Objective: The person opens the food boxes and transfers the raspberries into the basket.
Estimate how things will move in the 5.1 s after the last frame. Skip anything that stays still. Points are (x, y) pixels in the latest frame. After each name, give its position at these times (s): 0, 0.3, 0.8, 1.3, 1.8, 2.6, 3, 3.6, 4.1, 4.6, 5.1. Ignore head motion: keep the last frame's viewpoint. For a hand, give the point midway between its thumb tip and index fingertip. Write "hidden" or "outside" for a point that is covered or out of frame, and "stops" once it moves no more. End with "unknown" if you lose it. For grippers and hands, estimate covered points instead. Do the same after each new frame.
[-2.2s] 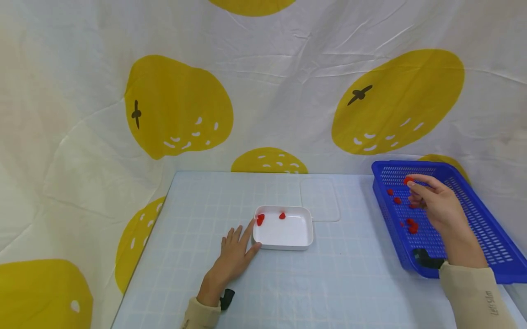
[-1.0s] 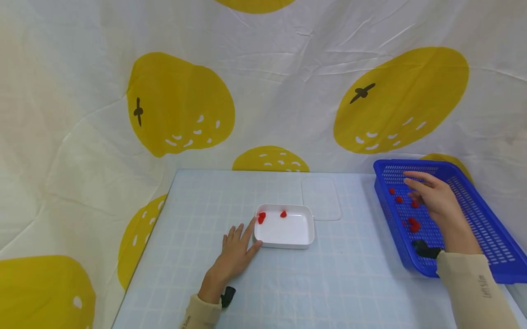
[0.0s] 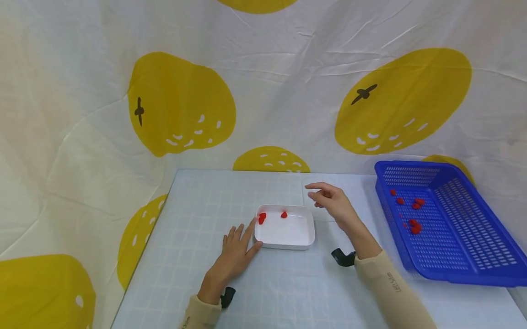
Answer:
red raspberry: (284, 215) (284, 215) (284, 215) (278, 220) (275, 220) (274, 217) (275, 216) (284, 211) (301, 208) (328, 200) (371, 192)
right hand: (308, 191) (291, 204) (283, 217) (278, 222) (275, 222) (275, 218) (275, 216) (285, 212) (303, 208) (331, 200) (376, 192)

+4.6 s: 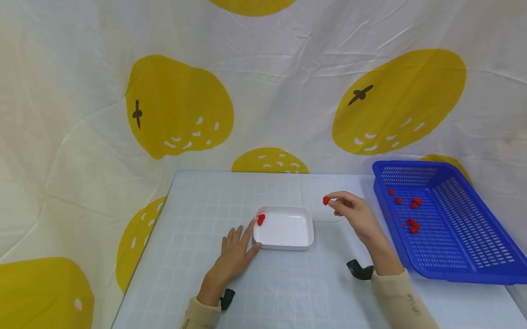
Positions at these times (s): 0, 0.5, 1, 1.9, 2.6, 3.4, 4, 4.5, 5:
red raspberry: (326, 200) (368, 191) (409, 189) (403, 196) hidden hidden hidden hidden hidden
right hand: (330, 200) (374, 191) (413, 190) (407, 199) (388, 177) (296, 198) (265, 215) (257, 220) (259, 226)

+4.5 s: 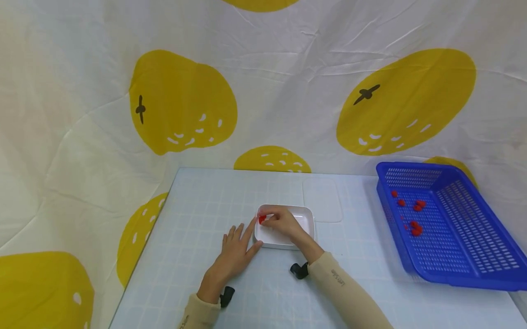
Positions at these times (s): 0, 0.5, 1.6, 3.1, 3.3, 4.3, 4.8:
red raspberry: (261, 220) (262, 222) (262, 221) (288, 211) (294, 209) (361, 197) (410, 186)
right hand: (259, 218) (260, 224) (261, 223) (287, 212) (294, 210) (363, 198) (412, 186)

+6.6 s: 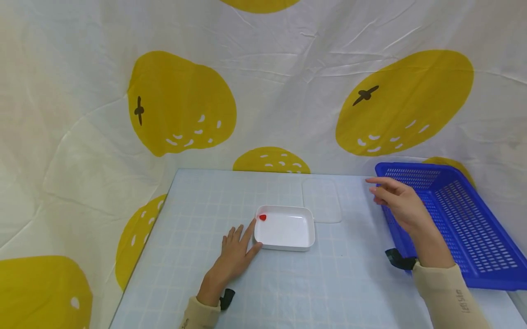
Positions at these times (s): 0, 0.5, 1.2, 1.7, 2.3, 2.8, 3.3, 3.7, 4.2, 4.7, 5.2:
red raspberry: (263, 218) (263, 218) (263, 218) (263, 218) (261, 220) (261, 221) (262, 221) (264, 221) (274, 219) (298, 215) (336, 209)
right hand: (370, 187) (312, 199) (272, 209) (264, 214) (260, 223) (259, 224) (261, 223) (263, 223) (273, 221) (298, 217) (338, 210)

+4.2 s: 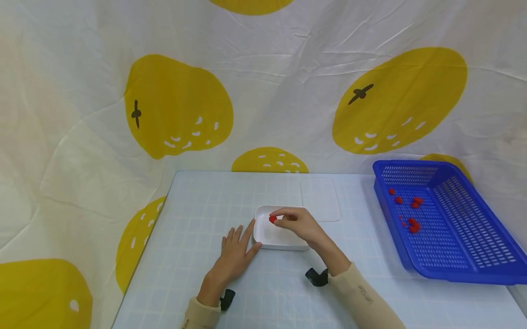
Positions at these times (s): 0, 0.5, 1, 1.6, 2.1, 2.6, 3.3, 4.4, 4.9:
red raspberry: (273, 218) (297, 215) (334, 207) (389, 199) (415, 192) (416, 194) (399, 213) stops
right hand: (272, 221) (296, 216) (336, 208) (394, 200) (415, 193) (417, 194) (417, 194) (401, 192) (362, 206)

